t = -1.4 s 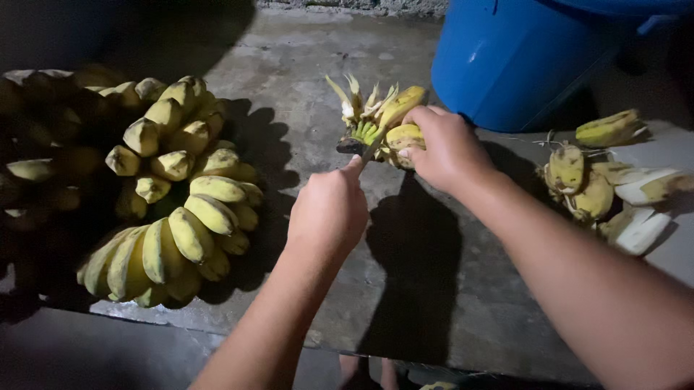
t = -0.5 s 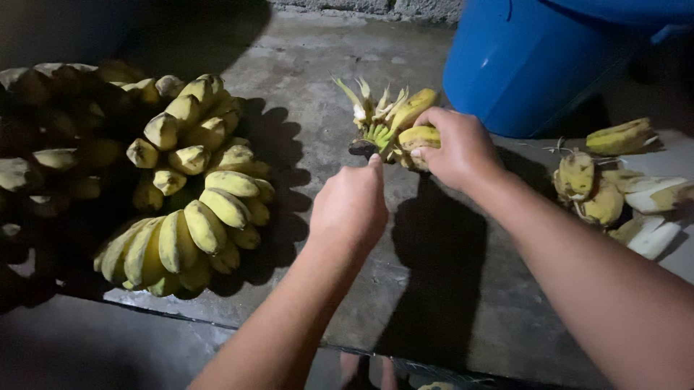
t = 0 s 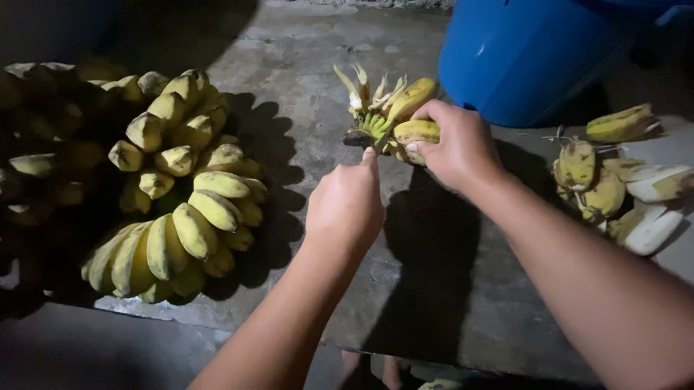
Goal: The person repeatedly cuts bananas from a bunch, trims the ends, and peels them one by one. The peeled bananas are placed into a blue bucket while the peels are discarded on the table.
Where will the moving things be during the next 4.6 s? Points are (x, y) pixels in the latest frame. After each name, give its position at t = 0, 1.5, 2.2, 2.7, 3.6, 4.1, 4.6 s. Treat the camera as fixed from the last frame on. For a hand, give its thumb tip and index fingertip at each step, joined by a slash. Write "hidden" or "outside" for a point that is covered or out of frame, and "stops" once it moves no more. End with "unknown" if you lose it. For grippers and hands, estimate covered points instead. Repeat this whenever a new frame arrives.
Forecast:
black-handled kitchen knife: (377, 146) (386, 140) (391, 149) (385, 146) (460, 137) (500, 145) (494, 132)
single short banana: (419, 133) (427, 120) (427, 123) (425, 92) (491, 158) (510, 148) (499, 131)
left hand: (360, 191)/(367, 152) (368, 177)/(377, 149) (372, 191)/(381, 159) (372, 181)/(372, 165) (459, 146)/(472, 161) (498, 158)/(489, 131) (493, 146)/(477, 103)
right hand: (409, 146)/(416, 121) (419, 131)/(419, 106) (420, 134)/(424, 109) (423, 105)/(435, 81) (504, 152)/(487, 143) (531, 143)/(511, 140) (524, 131)/(506, 123)

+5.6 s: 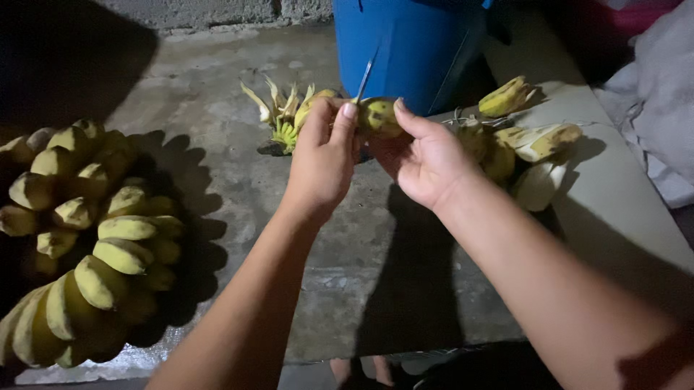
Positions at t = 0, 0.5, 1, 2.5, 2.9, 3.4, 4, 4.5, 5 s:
black-handled kitchen knife: (359, 97) (398, 106) (445, 88) (465, 133) (394, 143) (375, 141) (381, 130) (378, 119) (386, 105)
single short banana: (381, 117) (411, 116) (484, 138) (496, 120) (418, 118) (404, 111) (412, 95) stops
left hand: (351, 103)/(359, 116) (389, 102)/(398, 123) (440, 97)/(445, 114) (476, 148)/(473, 125) (401, 164)/(392, 127) (377, 167)/(374, 128) (381, 156)/(381, 117) (376, 147)/(376, 106) (378, 137)/(385, 107)
right hand: (401, 102)/(379, 108) (429, 105)/(413, 104) (506, 132)/(483, 122) (518, 113)/(491, 110) (430, 114)/(413, 114) (416, 101)/(402, 102) (425, 86)/(400, 92) (431, 83)/(404, 84) (421, 86)/(387, 90)

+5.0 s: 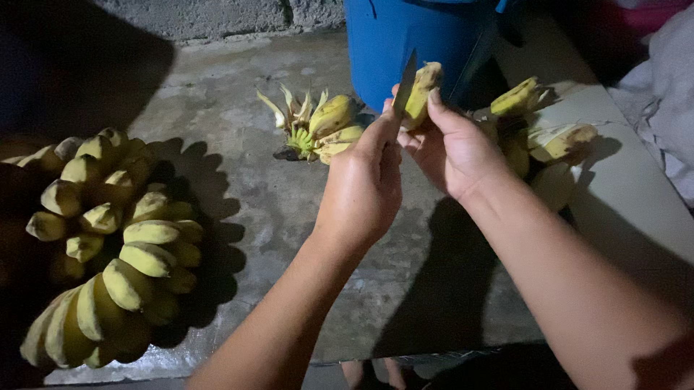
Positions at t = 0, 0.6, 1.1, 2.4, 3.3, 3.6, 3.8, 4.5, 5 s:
black-handled kitchen knife: (399, 108) (401, 96) (404, 99) (408, 98) (338, 80) (318, 95) (310, 111) (355, 199) (347, 208)
single short banana: (421, 95) (415, 99) (418, 105) (418, 109) (397, 155) (385, 135) (383, 135) (389, 142) (380, 153)
left hand: (392, 140)/(398, 110) (392, 137)/(399, 111) (389, 141)/(396, 110) (398, 149)/(395, 93) (386, 131)/(358, 89) (372, 133)/(343, 113) (373, 140)/(345, 122) (347, 181)/(348, 179) (366, 162)/(364, 153)
right hand: (433, 88)/(398, 94) (428, 93)/(399, 85) (432, 101)/(412, 93) (430, 91)/(401, 101) (394, 122)/(385, 138) (396, 123)/(385, 117) (396, 126)/(383, 125) (400, 129)/(388, 129) (387, 143)/(378, 143)

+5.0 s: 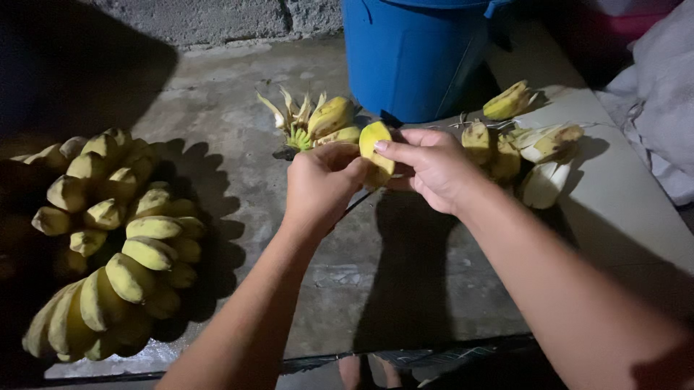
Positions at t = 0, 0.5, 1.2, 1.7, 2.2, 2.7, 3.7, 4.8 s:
single short banana: (376, 153) (378, 135) (378, 111) (371, 124) (366, 136) (366, 132) (367, 142) (382, 141)
left hand: (363, 161)/(360, 153) (361, 144)/(360, 139) (360, 107)/(358, 100) (363, 121)/(355, 102) (340, 125)/(341, 116) (352, 131)/(362, 140) (358, 144)/(351, 137) (358, 147)/(355, 144)
right hand: (383, 143)/(374, 143) (389, 127)/(374, 126) (390, 108)/(377, 105) (385, 124)/(371, 109) (375, 129)/(363, 117) (380, 124)/(368, 119) (388, 127)/(373, 124) (400, 124)/(383, 131)

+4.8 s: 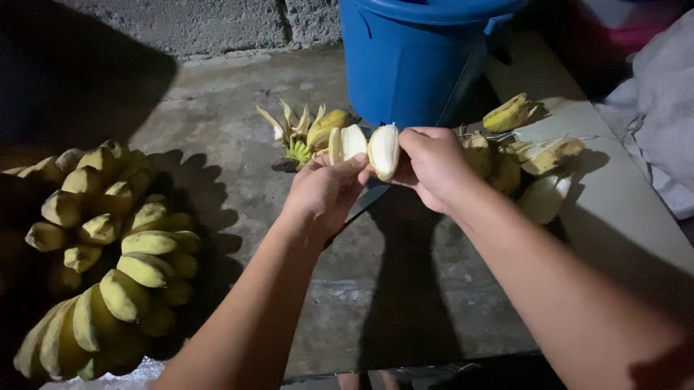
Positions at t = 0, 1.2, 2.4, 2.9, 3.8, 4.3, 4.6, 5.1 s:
single short banana: (382, 151) (418, 149) (392, 149) (393, 150) (399, 160) (399, 137) (411, 131) (409, 126)
banana peel: hidden hidden hidden hidden (427, 182) (475, 154) (511, 164) (503, 160)
left hand: (357, 156)/(354, 153) (426, 169)/(407, 148) (402, 161)/(392, 148) (400, 156)/(393, 142) (386, 155)/(398, 153) (384, 140)/(393, 137) (396, 135)/(405, 133) (399, 131)/(411, 122)
right hand: (399, 134)/(382, 141) (423, 150)/(417, 134) (401, 150)/(394, 145) (410, 167)/(409, 161) (424, 146)/(419, 142) (487, 127)/(483, 112) (535, 131)/(565, 100) (505, 154)/(508, 137)

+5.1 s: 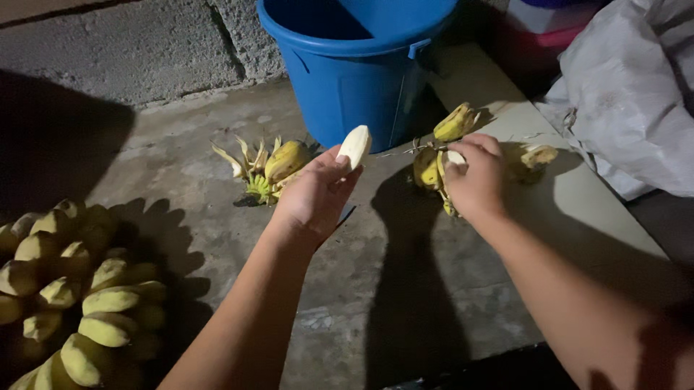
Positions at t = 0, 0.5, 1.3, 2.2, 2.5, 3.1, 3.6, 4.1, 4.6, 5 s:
black-handled kitchen knife: (343, 216) (343, 216) (343, 216) (343, 216) (343, 216) (222, 262) (79, 292) (36, 259) (67, 218) (88, 212)
single short banana: (352, 149) (354, 107) (351, 31) hidden hidden hidden hidden hidden hidden hidden
small partly cut banana bunch: (271, 173) (271, 173) (271, 173) (271, 173) (271, 173) (271, 173) (248, 175) (241, 179) (248, 173) (247, 174)
left hand: (342, 156)/(354, 145) (336, 121)/(345, 118) (338, 32)/(349, 28) (315, 88)/(328, 89) (275, 176)/(282, 175) (273, 263)/(273, 247) (210, 265)/(199, 245) (222, 230)/(212, 207) (232, 210)/(227, 184) (241, 209)/(231, 186)
right hand: (449, 163)/(449, 146) (411, 120)/(400, 120) (392, 87)/(379, 102) (388, 101)/(377, 112) (348, 127)/(336, 136) (290, 160)/(291, 155) (287, 165)/(281, 140) (279, 166)/(269, 143) stops

